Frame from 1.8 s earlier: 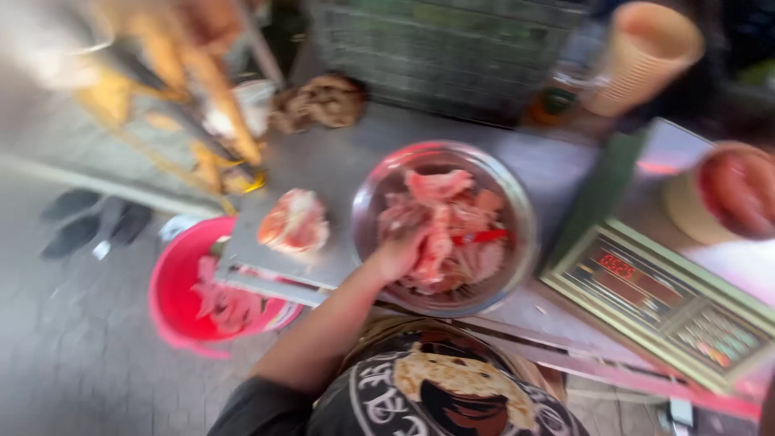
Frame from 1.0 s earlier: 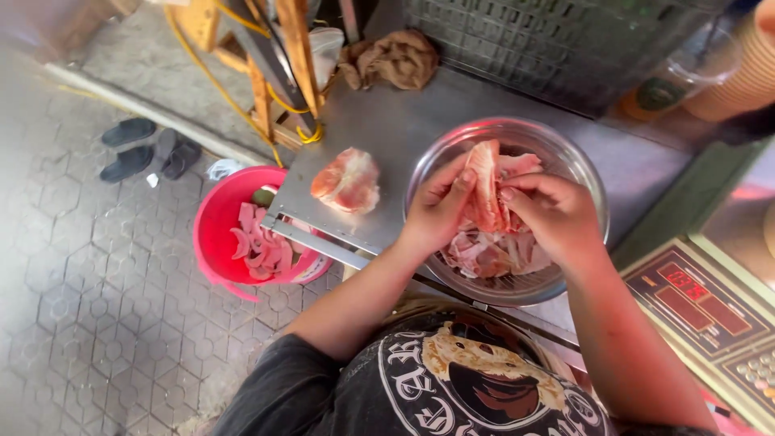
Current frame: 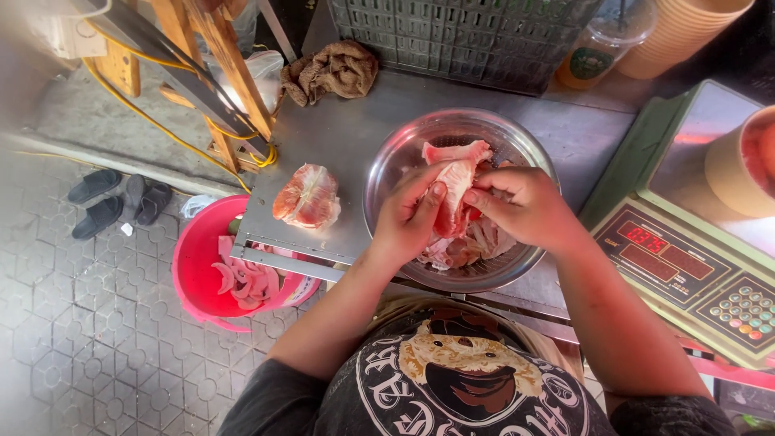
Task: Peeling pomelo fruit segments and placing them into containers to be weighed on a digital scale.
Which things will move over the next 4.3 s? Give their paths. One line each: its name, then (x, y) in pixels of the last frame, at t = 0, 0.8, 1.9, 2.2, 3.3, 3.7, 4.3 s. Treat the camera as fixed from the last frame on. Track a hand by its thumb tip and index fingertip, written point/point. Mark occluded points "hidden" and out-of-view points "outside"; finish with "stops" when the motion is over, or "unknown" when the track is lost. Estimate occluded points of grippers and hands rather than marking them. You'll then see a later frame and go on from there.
pink pomelo wedge with membrane: (453, 196) (463, 193) (472, 205) (451, 190) (446, 190) (441, 193) (428, 169)
red-handled knife: hidden hidden hidden hidden (473, 204) (491, 201) (492, 218)
left hand: (441, 187)/(452, 164) (466, 204)/(464, 173) (447, 178)/(455, 168) (432, 149)/(436, 145) (441, 191)/(425, 173) (423, 209)/(418, 171) (398, 140)/(446, 143)
right hand: (470, 200)/(469, 190) (477, 205)/(484, 200) (519, 150)/(512, 154) (493, 185)/(483, 184) (499, 199)/(488, 182) (506, 210)/(505, 194) (500, 223)/(484, 212)

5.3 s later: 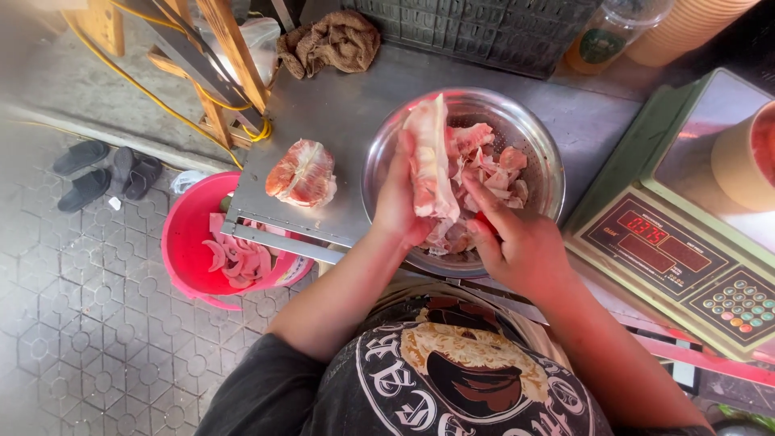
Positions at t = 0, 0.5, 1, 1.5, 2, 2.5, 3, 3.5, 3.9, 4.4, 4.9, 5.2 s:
pink pomelo wedge with membrane: (430, 160) (447, 174) (445, 168) (449, 180) (454, 187) (445, 186) (460, 180) (428, 145) (386, 113) (405, 112) (392, 117) (423, 154)
red-handled knife: (478, 219) (450, 187) (471, 175) (476, 156) (480, 122) (505, 146) (490, 170) (572, 139) (565, 156) (669, 185) (522, 175) (483, 172)
left hand: (401, 133)/(441, 126) (419, 142)/(455, 135) (420, 139)/(463, 135) (424, 148)/(455, 144) (429, 154)/(461, 153) (421, 153)/(457, 150) (458, 169)/(465, 142) (401, 120)/(432, 113) (345, 103)/(384, 91) (401, 116)/(375, 83) (387, 124)/(374, 93) (449, 170)/(410, 115)
right hand: (472, 221)/(469, 171) (471, 207)/(460, 161) (481, 187)/(480, 146) (482, 169)/(492, 116) (501, 151)/(487, 130) (502, 170)/(494, 183) (479, 173)/(485, 165) (534, 148)/(524, 164) (545, 162)/(536, 165) (640, 177)/(609, 160) (542, 171)/(528, 165) (499, 188)/(517, 141)

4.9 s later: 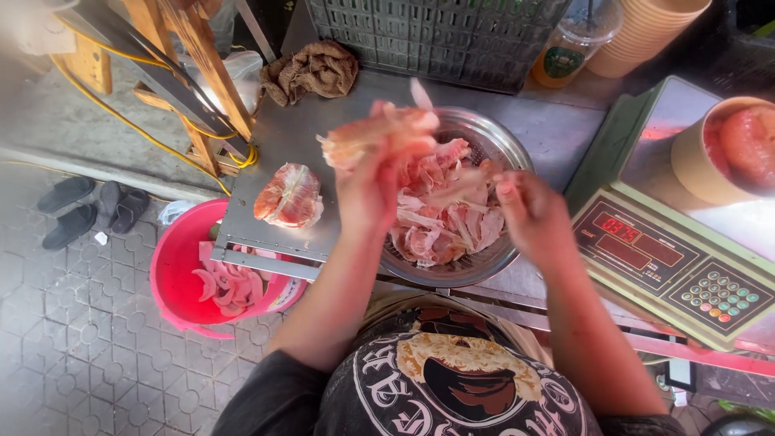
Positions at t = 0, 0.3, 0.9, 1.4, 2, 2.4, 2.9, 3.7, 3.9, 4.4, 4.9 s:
pink pomelo wedge with membrane: (378, 137) (408, 169) (408, 175) (405, 172) (403, 179) (415, 178) (424, 189) (423, 194) (425, 210) (423, 178) (439, 184)
red-handled knife: (503, 184) (466, 183) (474, 185) (464, 163) (469, 176) (473, 185) (478, 196) (485, 177) (541, 154) (460, 230) (460, 230)
left hand: (373, 144)/(360, 116) (433, 183)/(394, 134) (430, 188)/(398, 151) (423, 186)/(394, 148) (402, 193)/(397, 147) (429, 199)/(410, 153) (444, 208)/(424, 166) (407, 155)/(440, 150) (418, 168)/(434, 167) (425, 187)/(413, 151) (440, 204)/(422, 157)
right hand: (520, 179)/(508, 175) (481, 198)/(494, 153) (472, 189)/(479, 143) (471, 179)/(467, 148) (491, 171)/(479, 150) (486, 196)/(479, 164) (469, 199)/(473, 188) (461, 194)/(453, 188) (509, 167)/(499, 167) (466, 206)/(468, 165) (449, 233)/(462, 164)

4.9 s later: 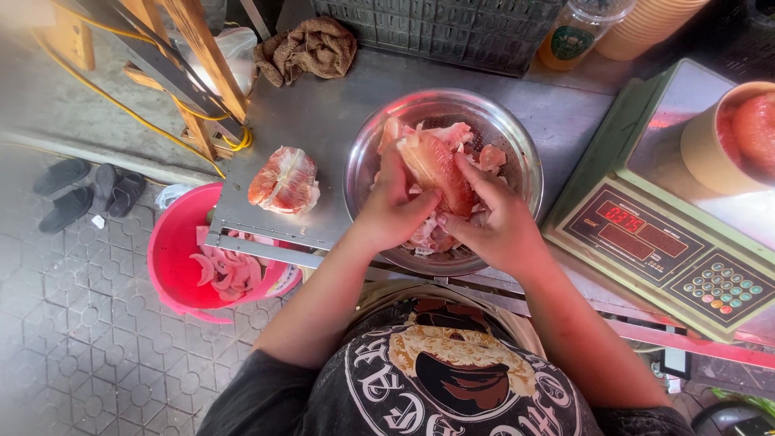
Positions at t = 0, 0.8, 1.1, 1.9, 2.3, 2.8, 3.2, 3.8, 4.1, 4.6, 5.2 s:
pink pomelo wedge with membrane: (436, 172) (436, 174) (440, 176) (445, 188) (440, 180) (445, 185) (427, 176) (418, 201) (417, 202) (414, 198) (427, 166)
peeled pink pomelo segment: hidden hidden hidden (471, 191) (479, 176) (488, 154) (516, 166) outside (769, 126) (736, 115) (742, 148)
left hand: (436, 193)/(418, 144) (430, 188)/(429, 151) (437, 202)/(434, 149) (441, 198)/(450, 146) (441, 178)/(459, 135) (445, 185)/(455, 143) (427, 171)/(451, 142) (415, 187)/(432, 159) (415, 186)/(431, 160) (412, 182)/(430, 158) (395, 137)/(435, 127)
right hand: (445, 223)/(460, 152) (444, 213)/(464, 158) (451, 208)/(467, 158) (486, 164)/(473, 147) (501, 145)/(484, 129) (469, 149)/(477, 137) (529, 129)/(513, 134) outside (774, 87)/(771, 81) (753, 94)/(761, 99) (467, 216)/(472, 174)

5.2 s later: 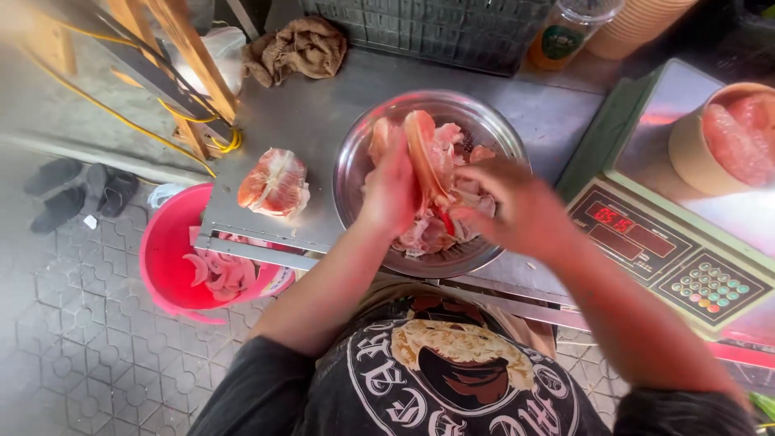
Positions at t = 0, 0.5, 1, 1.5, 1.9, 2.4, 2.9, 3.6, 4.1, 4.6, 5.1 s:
pink pomelo wedge with membrane: (424, 157) (421, 163) (407, 157) (419, 148) (430, 153) (428, 146) (416, 156) (395, 130) (398, 123) (421, 123) (404, 136)
left hand: (392, 128)/(432, 118) (405, 141)/(419, 138) (391, 131)/(408, 126) (369, 121)/(425, 104) (393, 129)/(442, 125) (411, 133)/(439, 131) (381, 126)/(410, 119) (365, 122)/(390, 91) (410, 125)/(411, 110) (425, 118)/(436, 136) (419, 138)/(422, 148)
right hand: (463, 207)/(468, 166) (440, 205)/(446, 192) (766, 53)/(765, 72) (451, 182)/(460, 157) (432, 159)/(439, 149) (434, 139)/(436, 140) (485, 132)/(469, 122) (415, 176)/(433, 179) (433, 163)/(442, 167) (474, 159)/(483, 165) (540, 135)/(546, 135)

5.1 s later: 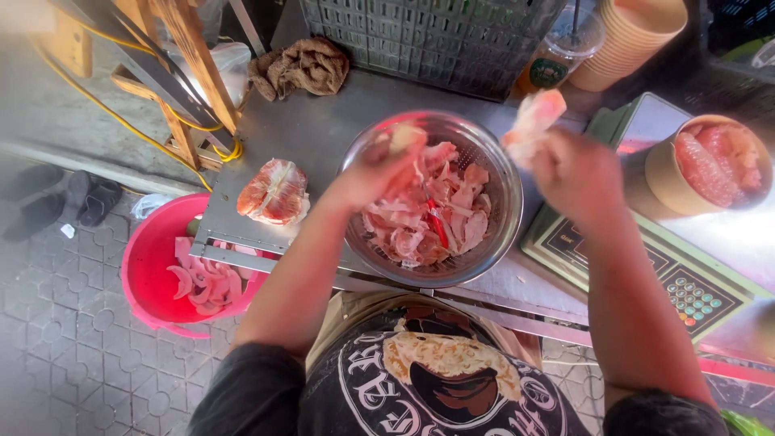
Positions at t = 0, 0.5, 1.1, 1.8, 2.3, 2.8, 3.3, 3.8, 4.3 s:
pink pomelo wedge with membrane: (402, 148) (430, 162) (427, 169) (430, 179) (398, 139) (431, 134) (410, 138) (417, 142) (426, 141)
left hand: (416, 150)/(419, 159) (432, 154)/(450, 148) (432, 183)/(426, 182) (421, 189)/(418, 180) (413, 185)/(399, 110) (410, 127)/(409, 97) (391, 131)/(410, 107) (400, 137)/(421, 118) (418, 137)/(435, 126)
right hand: (530, 149)/(536, 150) (441, 185)/(448, 173) (479, 170)/(486, 163) (438, 207)/(430, 154) (424, 188)/(422, 162) (432, 161)/(437, 132) (424, 166)/(429, 147) (431, 164)/(433, 153) (432, 154)/(435, 145)

